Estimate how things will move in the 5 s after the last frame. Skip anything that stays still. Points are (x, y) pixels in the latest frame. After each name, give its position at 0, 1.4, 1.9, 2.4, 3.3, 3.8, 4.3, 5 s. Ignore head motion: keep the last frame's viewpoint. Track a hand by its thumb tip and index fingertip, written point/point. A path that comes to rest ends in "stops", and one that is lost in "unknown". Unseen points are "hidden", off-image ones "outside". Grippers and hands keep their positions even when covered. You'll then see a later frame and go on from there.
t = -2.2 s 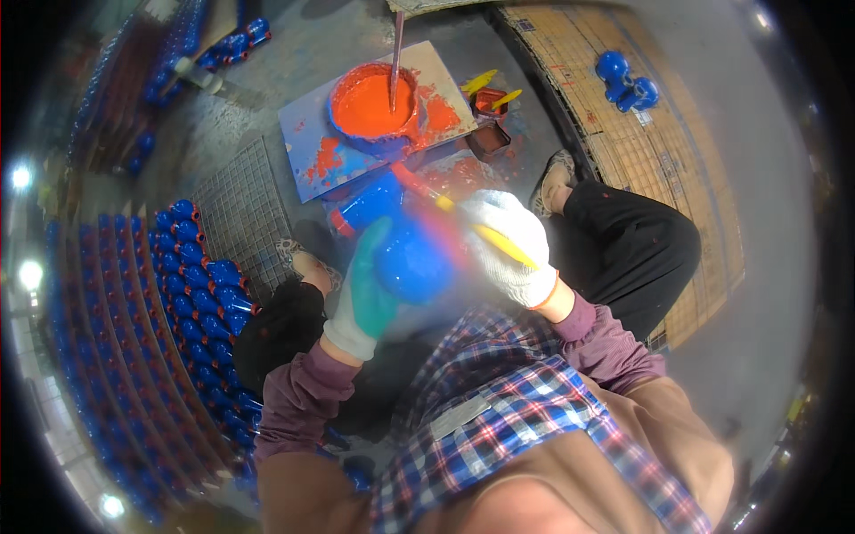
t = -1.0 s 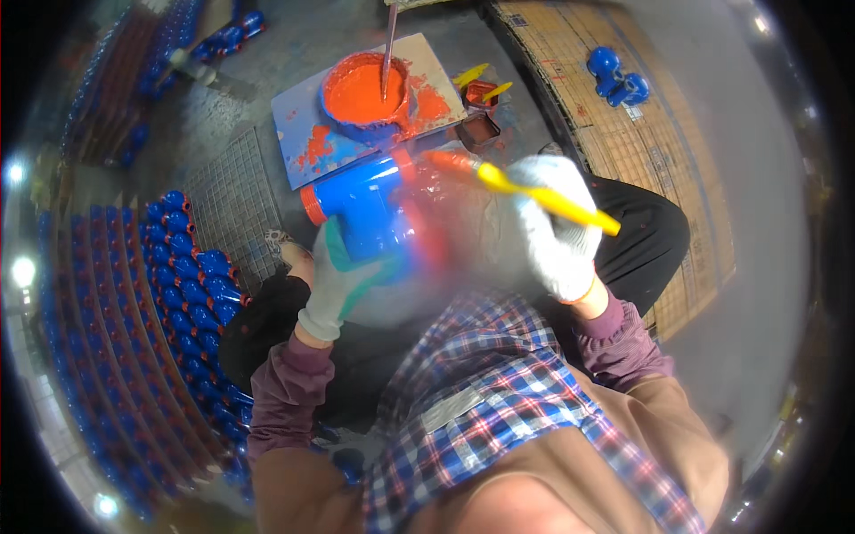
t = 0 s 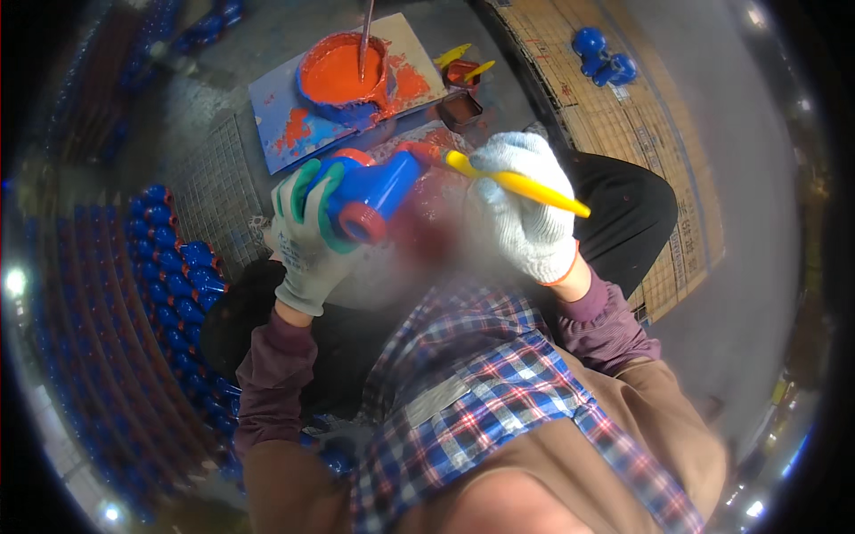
yellow-handled paintbrush: (492, 175) (421, 77) (409, 75) (300, 65) (283, 98) (445, 17) (523, 37) (647, 73)
blue water meter housing: (361, 194) (180, 257) (212, 277) (202, 224) (217, 140) (237, 247) hidden hidden
left hand: (370, 221)/(344, 172) (162, 277)/(175, 233) (207, 296)/(215, 262) (184, 262)/(201, 223) (179, 160)/(211, 118) (233, 239)/(239, 240) (237, 278)/(232, 272) (212, 313)/(207, 308)
right hand: (474, 181)/(476, 159) (424, 81)/(393, 66) (427, 86)/(386, 69) (306, 96)/(280, 80) (309, 105)/(269, 100) (464, 35)/(448, 19) (541, 62)/(513, 32) (633, 86)/(635, 70)

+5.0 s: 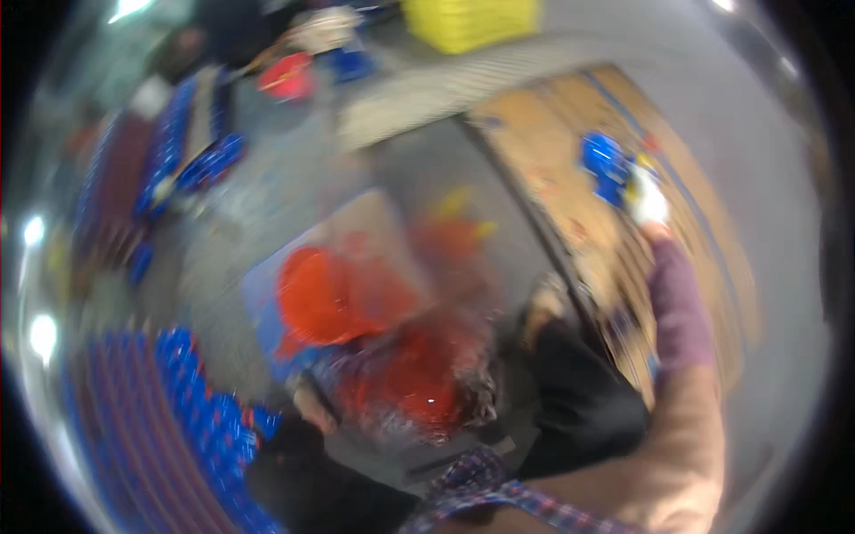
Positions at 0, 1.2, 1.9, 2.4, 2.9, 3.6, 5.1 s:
yellow-handled paintbrush: (644, 171) (479, 411) (431, 298) (367, 271) (444, 300) (398, 425) (445, 471)
blue water meter housing: (616, 184) (414, 425) (281, 395) (306, 410) (325, 425) (359, 447) (399, 466)
left hand: (252, 446)/(247, 441) (398, 465)/(303, 414) (230, 427)/(264, 397) (268, 426)/(289, 404) (318, 453)/(278, 438) (340, 485)/(367, 496) (400, 504)/(383, 460)
right hand: (632, 193)/(632, 172) (406, 449)/(456, 405) (449, 276)/(424, 276) (359, 287)/(374, 273) (448, 292)/(441, 292) (386, 450)/(394, 414) (454, 478)/(438, 476)

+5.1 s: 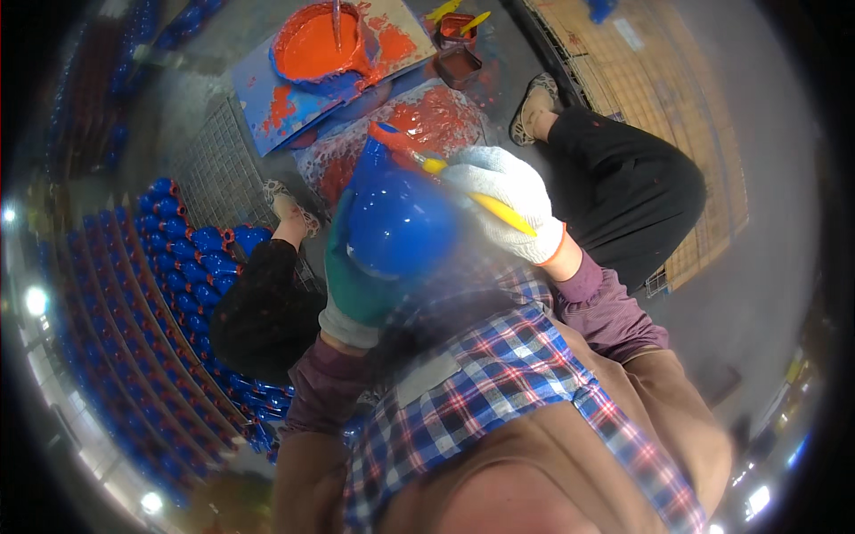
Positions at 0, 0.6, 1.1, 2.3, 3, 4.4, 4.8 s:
yellow-handled paintbrush: (452, 178) (487, 157) (471, 201) (463, 168) (472, 194) (364, 14) (401, 21)
blue water meter housing: (394, 216) (382, 237) (388, 236) (389, 211) (372, 219) (263, 198) (269, 200)
left hand: (399, 249)/(377, 198) (329, 238)/(360, 214) (356, 256)/(353, 221) (381, 222)/(362, 211) (317, 219)/(356, 200) (213, 229)/(265, 178) (282, 231)/(269, 190)
right hand: (461, 195)/(445, 178) (484, 177)/(483, 148) (463, 209)/(453, 186) (440, 173)/(442, 153) (473, 209)/(460, 195) (348, 23)/(365, 18) (382, 29)/(400, 25)

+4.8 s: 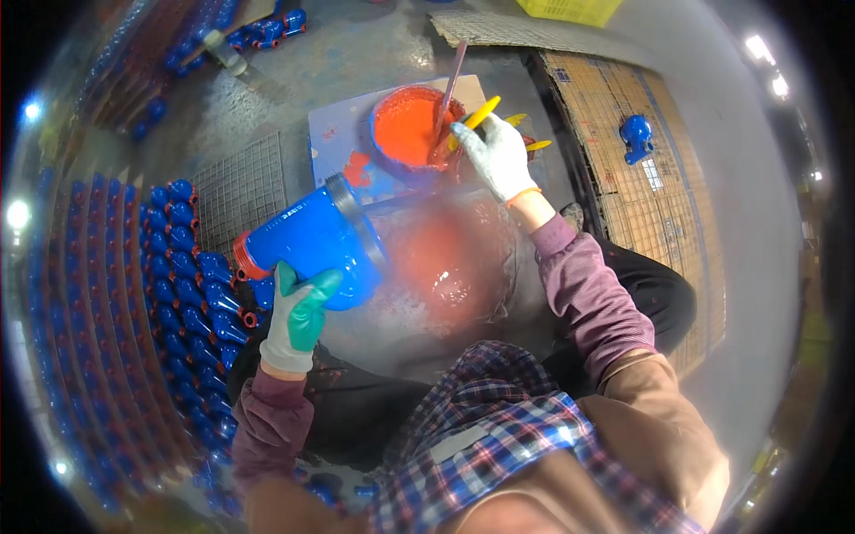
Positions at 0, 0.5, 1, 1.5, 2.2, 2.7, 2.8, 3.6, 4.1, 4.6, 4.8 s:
yellow-handled paintbrush: (466, 127) (486, 139) (483, 176) (520, 219) (527, 234) (495, 261) (493, 261) (472, 224) (485, 277) (503, 177) (465, 175)
blue water meter housing: (321, 247) (415, 280) (430, 299) (419, 315) (354, 249) (371, 230) (369, 228) (383, 228) (371, 227) (373, 247) (401, 260)
left hand: (330, 279)/(319, 238) (404, 313)/(434, 305) (418, 327)/(448, 315) (422, 328)/(394, 261) (377, 298)/(374, 264) (329, 208)/(385, 208) (325, 207)/(384, 210) (400, 256)/(365, 213) (334, 204)/(381, 207) (363, 259)/(340, 211) (376, 275)/(387, 244)
right hand: (451, 130)/(462, 130) (493, 122)/(486, 139) (475, 183)/(471, 171) (506, 230)/(500, 206) (509, 245)/(502, 222) (495, 284)/(494, 259) (497, 289)/(492, 265) (468, 240)/(459, 217) (481, 297)/(478, 278) (508, 168)/(505, 169) (454, 155)/(462, 170)

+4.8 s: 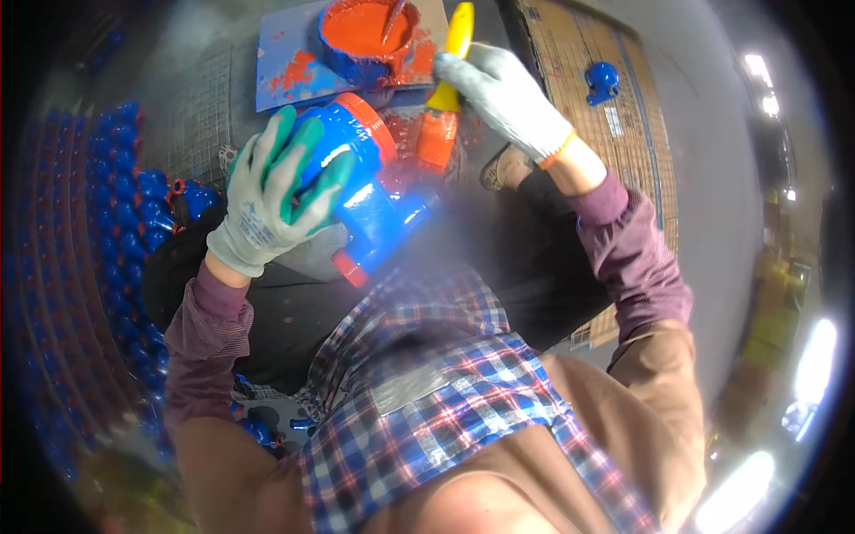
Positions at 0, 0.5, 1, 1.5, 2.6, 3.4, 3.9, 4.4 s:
yellow-handled paintbrush: (448, 87) (428, 107) (462, 99) (464, 113) (465, 172) (463, 174) (513, 153) (467, 181)
blue water meter housing: (358, 176) (364, 183) (360, 176) (362, 175) (365, 185) (305, 198) (322, 211) (352, 192)
left hand: (327, 192)/(344, 155) (333, 194)/(365, 172) (328, 184)/(359, 163) (337, 193)/(354, 159) (364, 202)/(356, 170) (284, 183)/(343, 190) (259, 180)/(327, 187) (303, 166)/(363, 169)
right hand: (439, 61)/(444, 82) (414, 108)/(421, 104) (456, 87)/(460, 91) (449, 122)/(450, 108) (455, 177)/(465, 158) (475, 211)/(472, 184) (509, 170)/(519, 142) (457, 187)/(467, 165)

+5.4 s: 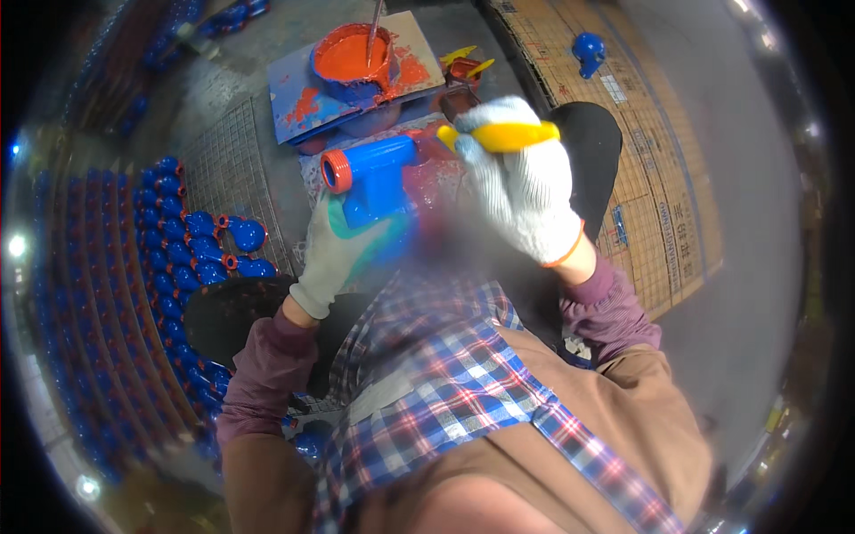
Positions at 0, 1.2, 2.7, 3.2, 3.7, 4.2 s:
yellow-handled paintbrush: (478, 138) (441, 114) (289, 83) (732, 75) (692, 84) (703, 85)
blue water meter housing: (381, 190) (252, 201) hidden hidden (198, 190) (198, 190)
blue water meter housing: (588, 52) (588, 52) (588, 52) (588, 52) (588, 52) (652, 99)
left hand: (392, 222)/(367, 178) (181, 196)/(266, 163) (201, 211)/(200, 215) (219, 187)/(203, 178) (203, 348)/(191, 341) (108, 313)/(102, 298)
right hand: (455, 144)/(460, 124) (466, 133)/(429, 106) (263, 89)/(321, 91) (712, 79)/(714, 70) (673, 89)/(682, 81) (667, 78)/(680, 73)

